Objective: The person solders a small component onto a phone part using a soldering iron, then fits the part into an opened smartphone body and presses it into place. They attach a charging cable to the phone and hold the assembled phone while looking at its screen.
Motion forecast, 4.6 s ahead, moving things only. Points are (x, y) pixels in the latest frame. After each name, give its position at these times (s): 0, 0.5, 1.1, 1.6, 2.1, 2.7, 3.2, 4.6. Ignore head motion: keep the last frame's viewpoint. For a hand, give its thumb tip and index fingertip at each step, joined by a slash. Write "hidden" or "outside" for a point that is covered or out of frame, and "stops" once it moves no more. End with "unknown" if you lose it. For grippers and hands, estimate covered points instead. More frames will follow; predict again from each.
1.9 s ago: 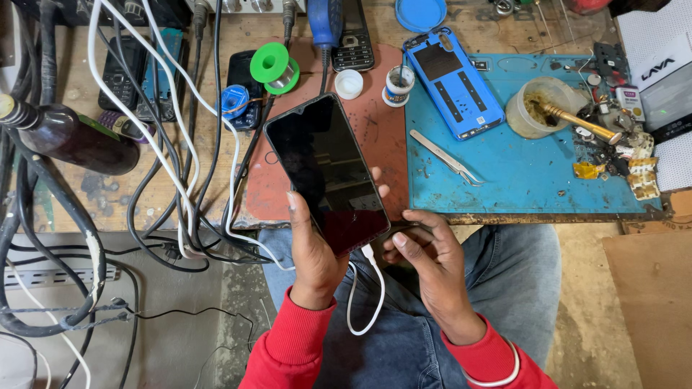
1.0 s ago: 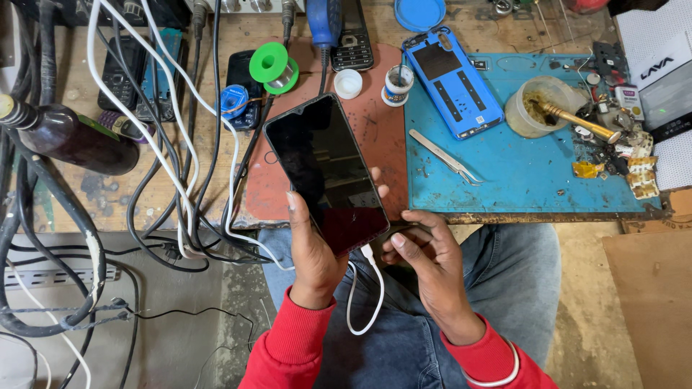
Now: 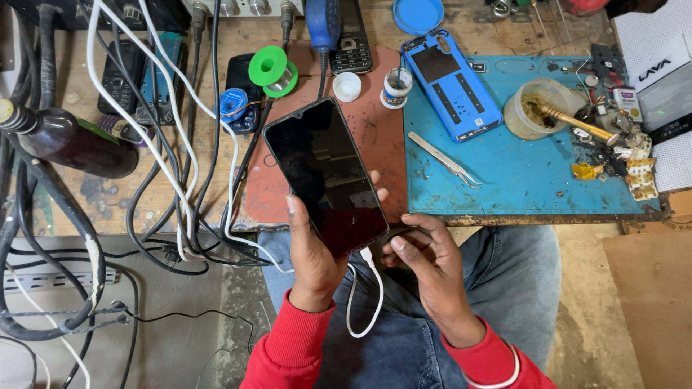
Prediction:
black smartphone without back cover: (325, 177) (326, 177) (307, 181) (312, 184) (317, 185) (318, 185) (309, 216) (247, 255)
white charging cable: (368, 322) (368, 321) (364, 325) (364, 326) (363, 327) (365, 329) hidden (371, 299)
left hand: (285, 199)/(345, 164) (286, 199)/(347, 166) (267, 201)/(323, 163) (270, 200)/(326, 168) (274, 199)/(334, 170) (314, 205)/(339, 173) (372, 257)/(301, 168) (269, 303)/(264, 178)
right hand: (399, 242)/(402, 218) (400, 242)/(403, 218) (398, 239)/(400, 221) (399, 238)/(400, 222) (399, 238)/(400, 220) (375, 250)/(371, 223) (382, 269)/(388, 247) (349, 305)/(354, 280)

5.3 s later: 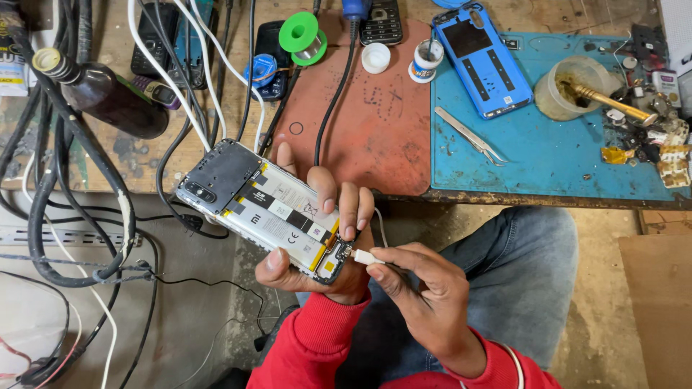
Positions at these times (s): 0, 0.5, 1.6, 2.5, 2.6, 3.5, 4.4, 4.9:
black smartphone without back cover: (265, 211) (264, 214) (339, 141) (371, 135) (371, 139) (364, 151) stops
white charging cable: (370, 258) (371, 260) (367, 270) (375, 283) stops
left hand: (272, 255)/(288, 145) (281, 262)/(285, 148) (396, 170)/(303, 129) (346, 177)/(337, 122) (347, 183)/(338, 125) (348, 196)/(332, 140) stops
right hand: (375, 269)/(377, 250) (375, 276)/(380, 253) (401, 219)/(412, 185) (413, 193)/(406, 163) (412, 199)/(406, 170) (409, 207)/(403, 178) stops

